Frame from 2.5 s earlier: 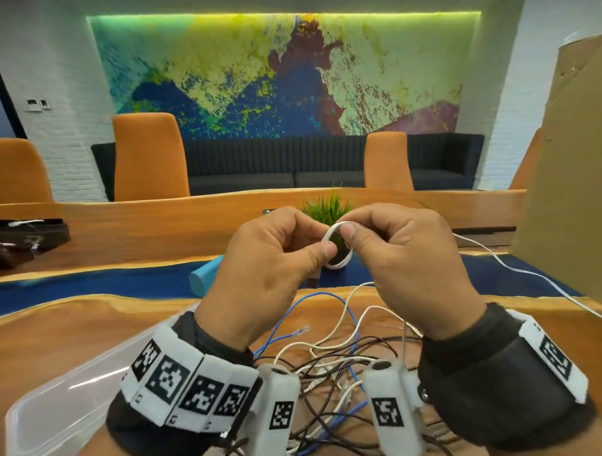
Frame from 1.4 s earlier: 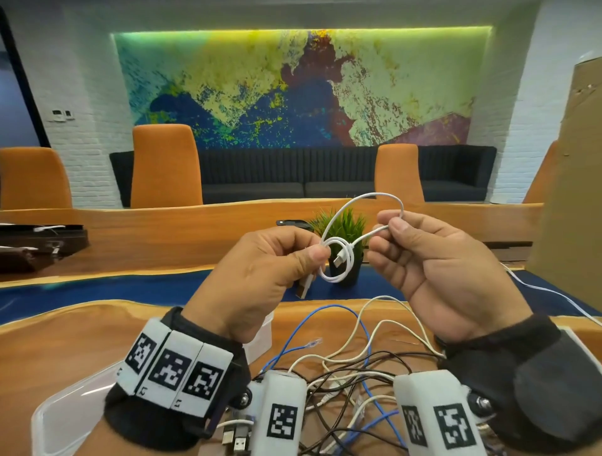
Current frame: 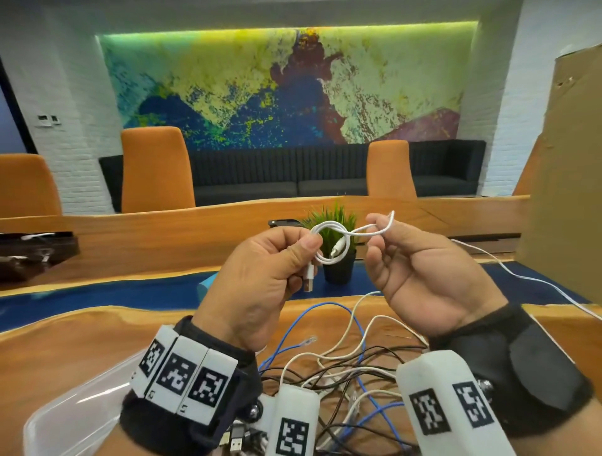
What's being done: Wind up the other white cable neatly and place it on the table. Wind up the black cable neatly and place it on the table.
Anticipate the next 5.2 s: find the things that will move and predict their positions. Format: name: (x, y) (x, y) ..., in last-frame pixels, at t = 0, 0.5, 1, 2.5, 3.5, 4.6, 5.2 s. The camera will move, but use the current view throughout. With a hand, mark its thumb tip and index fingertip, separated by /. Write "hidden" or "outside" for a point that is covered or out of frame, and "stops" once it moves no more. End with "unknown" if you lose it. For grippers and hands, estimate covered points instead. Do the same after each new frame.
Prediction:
white USB cable: (331, 242) (317, 234) (339, 271) (322, 284) (541, 340) hidden hidden
short black USB cable: hidden hidden hidden hidden hidden (300, 272) (284, 245)
left hand: (318, 239)/(323, 248) (300, 226)/(310, 238) (325, 253)/(328, 269) (314, 271)/(317, 283) (325, 285)/(325, 290) (297, 276)/(294, 282) (272, 231)/(285, 234)
right hand: (379, 219)/(365, 216) (328, 273)/(325, 253) (343, 259)/(349, 264) (341, 259)/(336, 260) (549, 331)/(561, 343) (319, 286)/(321, 273) (317, 256)/(306, 260)

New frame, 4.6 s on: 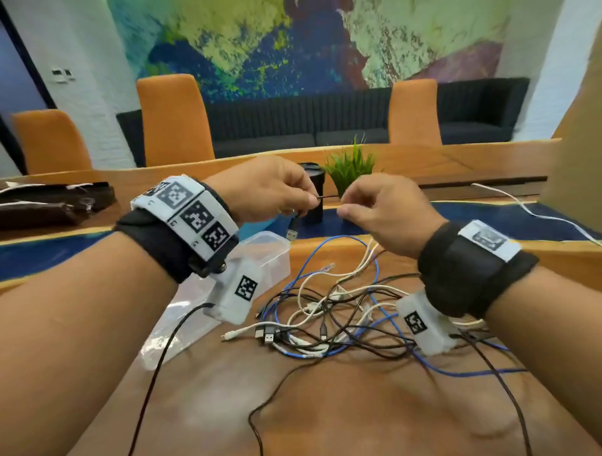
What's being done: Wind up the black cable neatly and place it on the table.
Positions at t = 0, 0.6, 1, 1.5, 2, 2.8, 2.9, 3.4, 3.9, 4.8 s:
short black USB cable: (320, 198) (305, 169) (340, 176) (327, 174) (329, 177) (298, 169) (302, 171) (330, 171) (307, 157) (321, 162)
left hand: (316, 201)/(314, 205) (295, 150)/(306, 153) (333, 200)/(340, 197) (322, 184)/(333, 188) (331, 167)/(335, 181) (282, 164)/(291, 165) (287, 166)/(296, 165) (317, 171)/(325, 168) (289, 155)/(298, 152) (302, 160)/(310, 159)
right hand: (337, 211)/(339, 201) (335, 182)/(325, 185) (359, 143)/(350, 148) (336, 179)/(332, 189) (346, 165)/(330, 161) (364, 187)/(361, 196) (368, 180)/(364, 190) (348, 158)/(336, 159) (333, 189)/(329, 174) (348, 157)/(336, 149)

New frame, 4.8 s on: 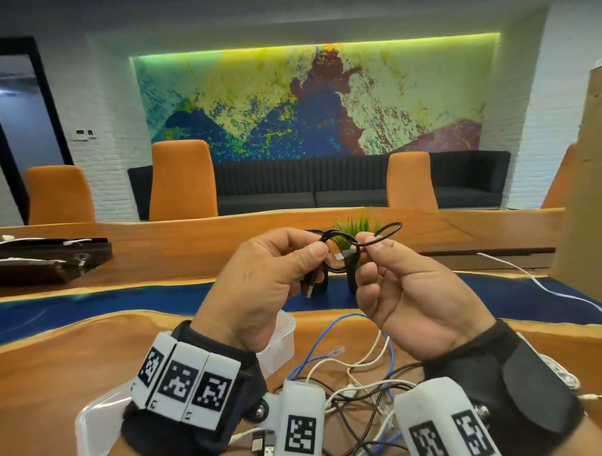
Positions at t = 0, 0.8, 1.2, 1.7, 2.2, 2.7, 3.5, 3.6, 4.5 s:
short black USB cable: (341, 249) (345, 259) (336, 254) (362, 273) (355, 275) (358, 264) (570, 375) (573, 401) hidden
left hand: (323, 249)/(330, 246) (334, 246)/(341, 255) (323, 242)/(329, 238) (348, 261)/(355, 250) (342, 259)/(348, 257) (339, 250)/(346, 248) (383, 316)/(376, 326) (384, 357)/(376, 367) (368, 434)/(348, 432)
right hand: (371, 245)/(356, 235) (353, 275)/(351, 281) (364, 246)/(359, 246) (376, 247)/(377, 259) (364, 255)/(353, 253) (346, 262)/(354, 289) (575, 366)/(588, 371) (578, 394)/(592, 400) (401, 440)/(399, 440)

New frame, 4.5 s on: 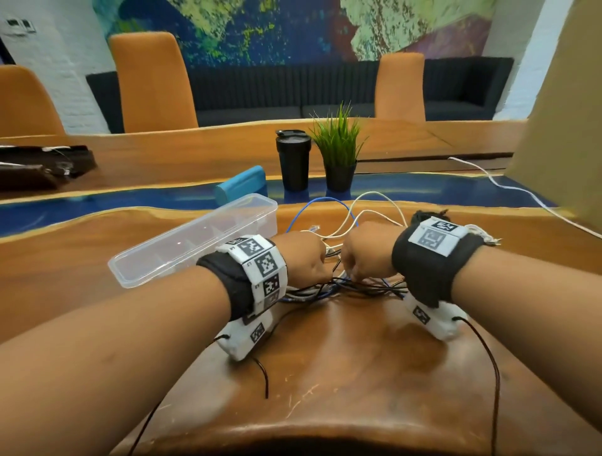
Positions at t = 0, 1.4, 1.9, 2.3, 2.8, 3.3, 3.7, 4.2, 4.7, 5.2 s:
long thin black cable: (343, 285) (416, 44) (441, 39) (366, 57) (287, 106) (298, 119) (328, 116) (316, 118) (321, 115) (303, 129)
left hand: (329, 268)/(315, 271) (334, 97)/(330, 86) (311, 100)/(324, 113) (199, 121)/(213, 129) (288, 87)/(309, 93) (290, 104)/(304, 99) (322, 124)/(332, 127) (314, 125)/(322, 131) (317, 125)/(328, 132) (304, 110)/(322, 122)
right hand: (352, 272)/(352, 274) outside unknown

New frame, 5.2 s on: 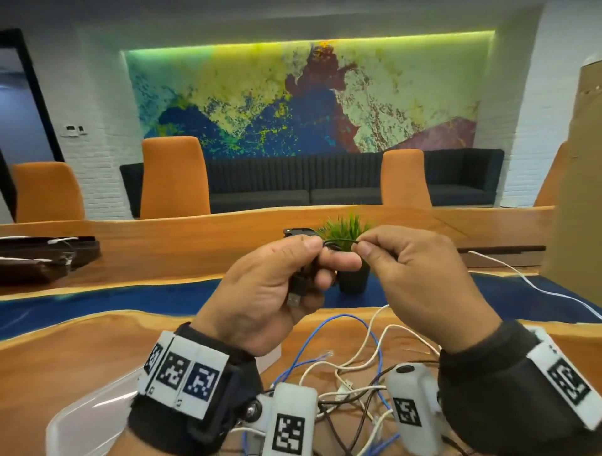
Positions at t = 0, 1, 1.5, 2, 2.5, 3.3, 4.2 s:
long thin black cable: (315, 259) (335, 265) (347, 271) (228, 230) (236, 223) (331, 253) (341, 241)
left hand: (316, 240)/(339, 258) (326, 246)/(341, 266) (336, 261)/(342, 260) (206, 213)/(216, 221) (216, 215)/(221, 217) (310, 242)/(324, 263) (330, 249)/(341, 257)
right hand: (362, 241)/(353, 252) (351, 245)/(335, 240) (354, 239)/(342, 244) (411, 250)/(398, 251) (415, 248)/(411, 251) (364, 251)/(354, 254) (348, 244)/(332, 238)

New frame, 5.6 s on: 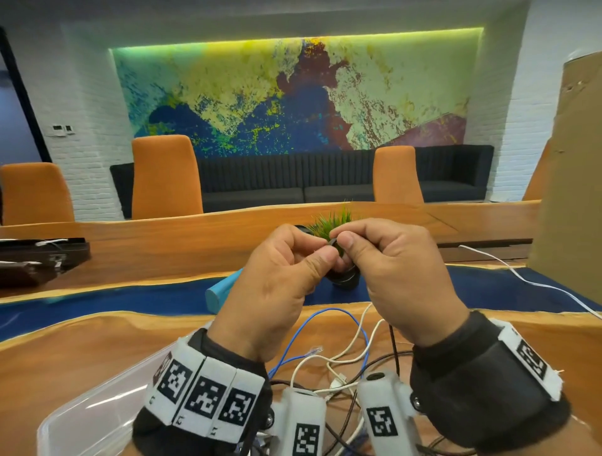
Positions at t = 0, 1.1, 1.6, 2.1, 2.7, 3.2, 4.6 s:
long thin black cable: (340, 260) (318, 248) (320, 245) (300, 238) (281, 246) (289, 230) (330, 242)
left hand: (334, 252)/(330, 248) (301, 241)/(308, 239) (306, 238)/(311, 232) (285, 228)/(289, 229) (268, 242)/(273, 240) (275, 232)/(280, 232) (309, 238)/(312, 236)
right hand: (344, 232)/(330, 236) (370, 217)/(357, 211) (337, 238)/(320, 236) (337, 256)/(325, 253) (425, 191)/(412, 196) (349, 269)/(349, 275) (322, 251)/(308, 250)

